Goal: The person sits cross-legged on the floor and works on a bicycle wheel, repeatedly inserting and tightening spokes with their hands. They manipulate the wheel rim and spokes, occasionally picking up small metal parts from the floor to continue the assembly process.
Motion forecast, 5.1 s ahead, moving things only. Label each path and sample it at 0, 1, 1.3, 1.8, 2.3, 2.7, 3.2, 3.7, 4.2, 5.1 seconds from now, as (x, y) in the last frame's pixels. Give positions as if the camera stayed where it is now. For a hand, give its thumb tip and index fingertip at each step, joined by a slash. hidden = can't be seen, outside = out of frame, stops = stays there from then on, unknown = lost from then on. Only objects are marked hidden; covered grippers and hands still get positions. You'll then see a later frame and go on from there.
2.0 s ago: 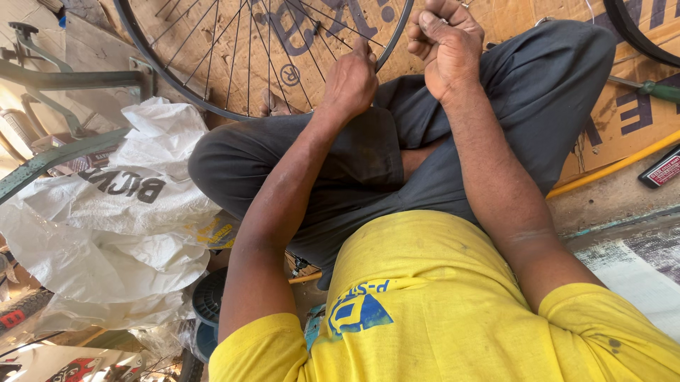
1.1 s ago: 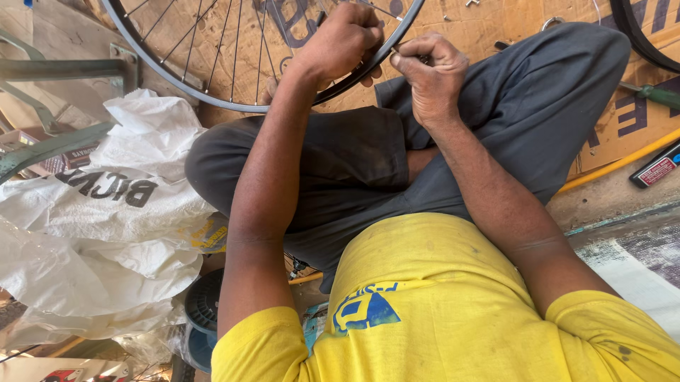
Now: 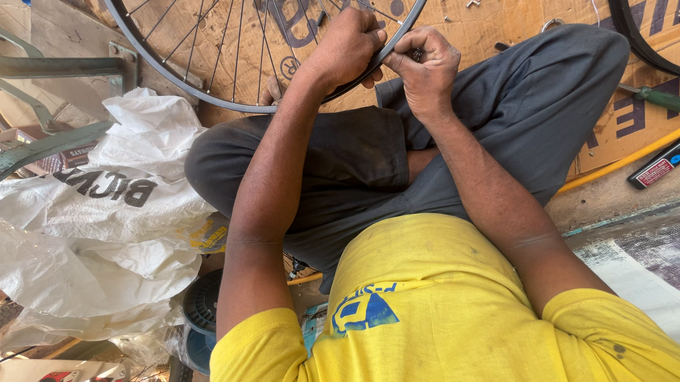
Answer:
spoked bicycle wheel with grey rim: (266, 35) (277, 36) (274, 38) (276, 33) (276, 32) (280, 27) (279, 33) (290, 34) (288, 23) (295, 28)
handful of small metal spoke nipples: (416, 55) (414, 51) (412, 50) (413, 50) (414, 51) (419, 47) (426, 43) (432, 39) (433, 49) (425, 51)
left hand: (383, 26)/(382, 39) (381, 32)/(375, 44) (378, 32)/(372, 43) (381, 36)/(378, 46) (380, 34)/(369, 51) (351, 80)/(344, 89) (349, 76)/(331, 88) (326, 8)/(318, 16) outside (365, 44)/(356, 51)
right hand: (383, 51)/(400, 47) (384, 58)/(388, 48) (383, 56)/(388, 47) (387, 55)/(393, 47) (385, 55)/(391, 50) (360, 101)/(364, 105) (373, 98)/(378, 100) (438, 20)/(433, 10) (432, 19)/(436, 22) (425, 19)/(423, 21)

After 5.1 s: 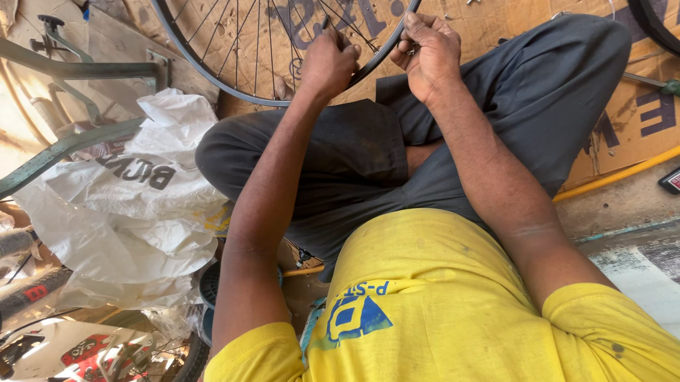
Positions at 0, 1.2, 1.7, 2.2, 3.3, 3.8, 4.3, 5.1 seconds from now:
spoked bicycle wheel with grey rim: (285, 32) (264, 36) (262, 29) (263, 25) (265, 25) (265, 26) stops
handful of small metal spoke nipples: (412, 49) (395, 56) (397, 45) (399, 47) (400, 49) (398, 47) hidden hidden
left hand: (355, 45)/(346, 52) (362, 21)/(356, 26) (364, 32)/(359, 25) (369, 33)/(365, 44) (371, 32)/(364, 44) (372, 30)/(359, 50) (319, 14)/outside (365, 42)/(349, 32)
right hand: (411, 17)/(410, 19) (365, 53)/(378, 53) (367, 49)/(381, 42) (371, 53)/(381, 46) (372, 54)/(380, 46) (370, 52)/(378, 45) (363, 66)/(370, 58) (358, 76)/(366, 70)

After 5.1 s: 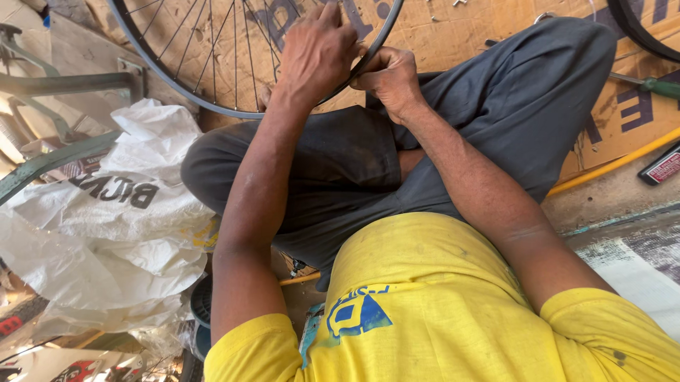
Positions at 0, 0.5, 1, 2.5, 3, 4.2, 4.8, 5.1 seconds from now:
spoked bicycle wheel with grey rim: (256, 37) (250, 40) (257, 41) (286, 31) (288, 33) (287, 24) stops
left hand: (362, 49)/(346, 38) (353, 49)/(354, 34) (366, 43)/(361, 50) (384, 27)/(382, 42) (377, 29)/(385, 41) (379, 33)/(381, 42) (373, 35)/(382, 41) (374, 39)/(380, 45)
right hand: (355, 83)/(363, 76) (346, 94)/(355, 89) (384, 72)/(383, 64) (407, 55)/(405, 47) (391, 57)/(402, 52) (388, 59)/(397, 57) (385, 61)/(396, 61) (384, 58)/(401, 56)

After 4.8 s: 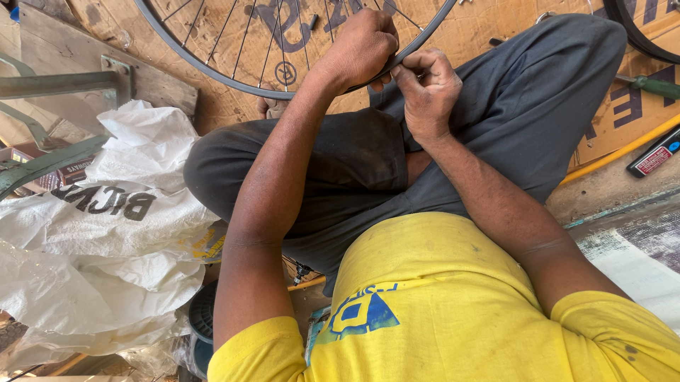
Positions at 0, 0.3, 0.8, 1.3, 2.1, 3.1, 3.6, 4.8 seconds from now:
left hand: (384, 38)/(392, 45) (385, 43)/(391, 48) (394, 44)/(385, 48) (395, 41)/(381, 53) (388, 51)/(378, 57) (388, 49)/(377, 58) (383, 37)/(383, 47) (360, 89)/(347, 97)
right hand: (397, 64)/(407, 64) (396, 61)/(412, 59) (398, 63)/(404, 59) (399, 64)/(406, 59) (397, 67)/(403, 62) (399, 64)/(405, 60) (403, 64)/(406, 62) (426, 24)/(425, 15)

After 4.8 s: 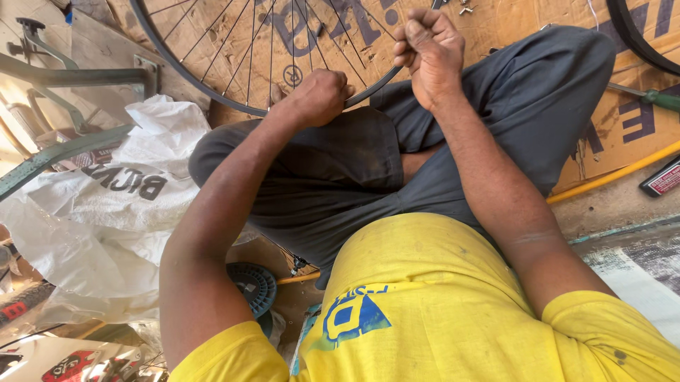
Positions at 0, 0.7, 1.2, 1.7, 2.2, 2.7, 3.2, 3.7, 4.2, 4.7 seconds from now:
spoked bicycle wheel with grey rim: (283, 37) (282, 38) (282, 39) (280, 36) (281, 38) (274, 35) (265, 31) (265, 34) (264, 34) (271, 32)
right hand: (412, 26)/(411, 17) (382, 42)/(384, 39) (423, 18)/(427, 21) (418, 22)/(424, 25) (417, 19)/(420, 22) (420, 23)/(422, 25) (383, 66)/(384, 62) (373, 58)/(383, 57) (373, 57)/(383, 50) (377, 56)/(387, 48)

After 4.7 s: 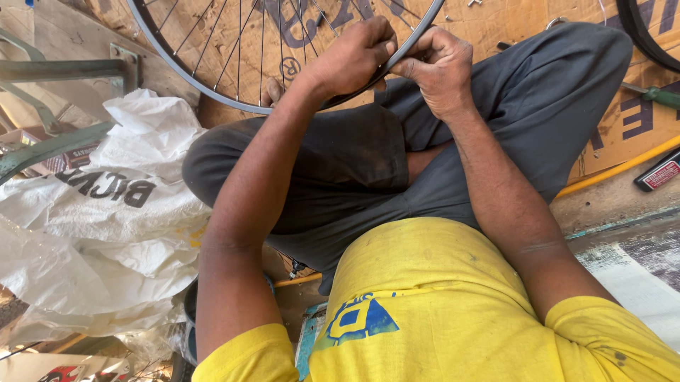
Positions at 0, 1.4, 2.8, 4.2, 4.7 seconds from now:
spoked bicycle wheel with grey rim: (284, 36) (287, 35) (271, 33) (256, 35) (256, 33)
left hand: (392, 40)/(384, 43) (402, 39)/(388, 48) (348, 87)/(342, 90) (369, 53)/(367, 55) (370, 31)/(373, 45)
right hand: (394, 62)/(404, 54) (402, 58)/(408, 58) (400, 40)/(396, 31) (403, 29)/(402, 25) (394, 51)/(401, 47)

